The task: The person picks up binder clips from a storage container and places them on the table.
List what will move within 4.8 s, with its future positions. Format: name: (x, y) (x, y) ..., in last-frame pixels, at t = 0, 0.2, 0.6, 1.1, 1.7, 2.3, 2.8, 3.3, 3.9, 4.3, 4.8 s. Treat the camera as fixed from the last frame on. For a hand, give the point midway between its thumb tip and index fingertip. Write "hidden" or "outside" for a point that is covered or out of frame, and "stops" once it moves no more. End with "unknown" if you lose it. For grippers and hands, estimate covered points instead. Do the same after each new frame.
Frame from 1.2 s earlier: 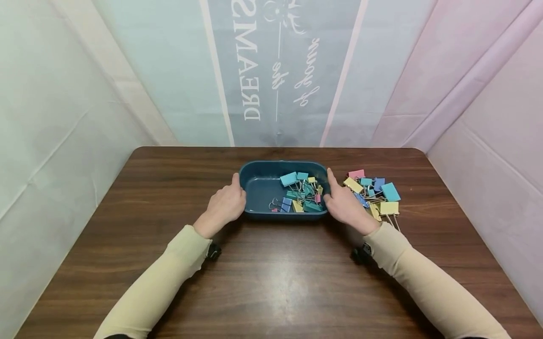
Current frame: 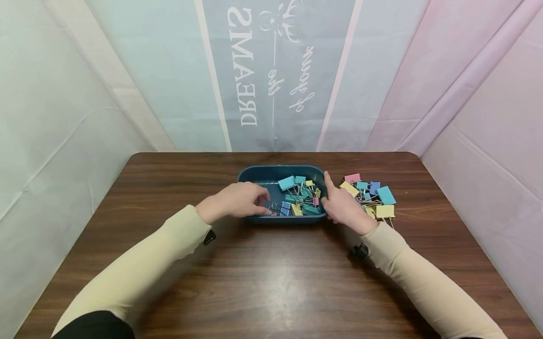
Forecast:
small pink binder clip: (273, 214) (273, 214) (272, 213) (270, 212) (268, 211) (265, 203) (258, 189) (218, 177) (212, 188) stops
left hand: (272, 208) (275, 213) (286, 208) (290, 207) (274, 207) (266, 209) (263, 196) (223, 185) (215, 192) (219, 186) (258, 184)

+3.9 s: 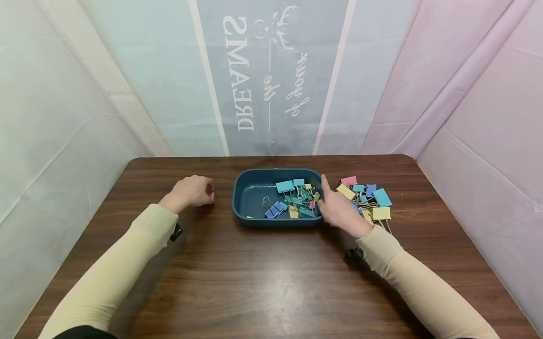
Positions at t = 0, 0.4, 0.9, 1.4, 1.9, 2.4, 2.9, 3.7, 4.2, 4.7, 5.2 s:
blue binder clip: (275, 210) (275, 210) (275, 210) (275, 210) (275, 208) (276, 210) (268, 199) (201, 205) (199, 210) (200, 215) (200, 215)
left hand: (213, 196) (217, 189) (255, 187) (282, 210) (281, 213) (283, 216) (276, 204) (207, 207) (208, 213) (230, 182) (276, 191)

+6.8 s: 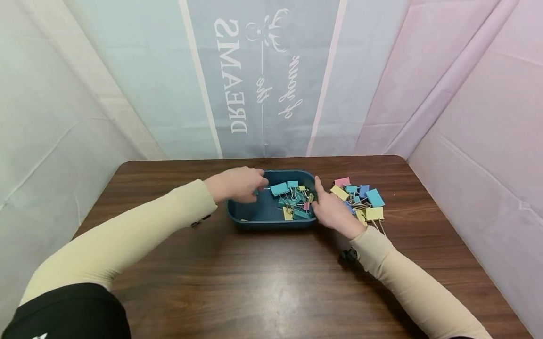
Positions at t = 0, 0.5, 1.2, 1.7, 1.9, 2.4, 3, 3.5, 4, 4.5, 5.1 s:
small teal binder clip: (256, 191) (211, 182) (199, 197) stops
large turquoise binder clip: (279, 189) (279, 189) (279, 189) (279, 189) (279, 189) (279, 189) (283, 190) (278, 195) (277, 195) (266, 189) (250, 180)
left hand: (261, 195) (215, 186) (203, 201) (222, 184) (240, 184) (276, 185) (290, 193) (280, 200) (279, 200) (268, 194) (253, 185)

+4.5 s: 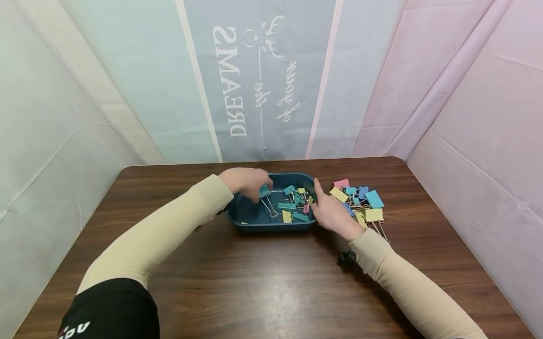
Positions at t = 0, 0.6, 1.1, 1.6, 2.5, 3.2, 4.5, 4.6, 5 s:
large turquoise binder clip: (265, 191) (249, 182) (213, 179) (205, 189) stops
left hand: (268, 196) (253, 188) (217, 185) (211, 194) (215, 186) (258, 173) (296, 196) stops

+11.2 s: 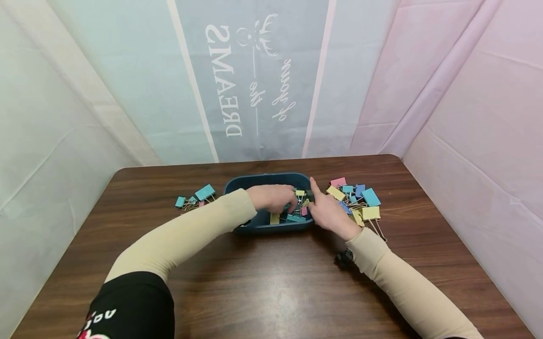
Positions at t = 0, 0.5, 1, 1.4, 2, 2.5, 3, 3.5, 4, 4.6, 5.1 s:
medium teal binder clip: (287, 208) (285, 205) (270, 194) (240, 186) (198, 195) (190, 202) stops
left hand: (289, 214) (289, 211) (274, 200) (245, 190) (199, 197) (193, 203) (196, 197) (227, 195) (262, 198) (285, 220) (283, 221)

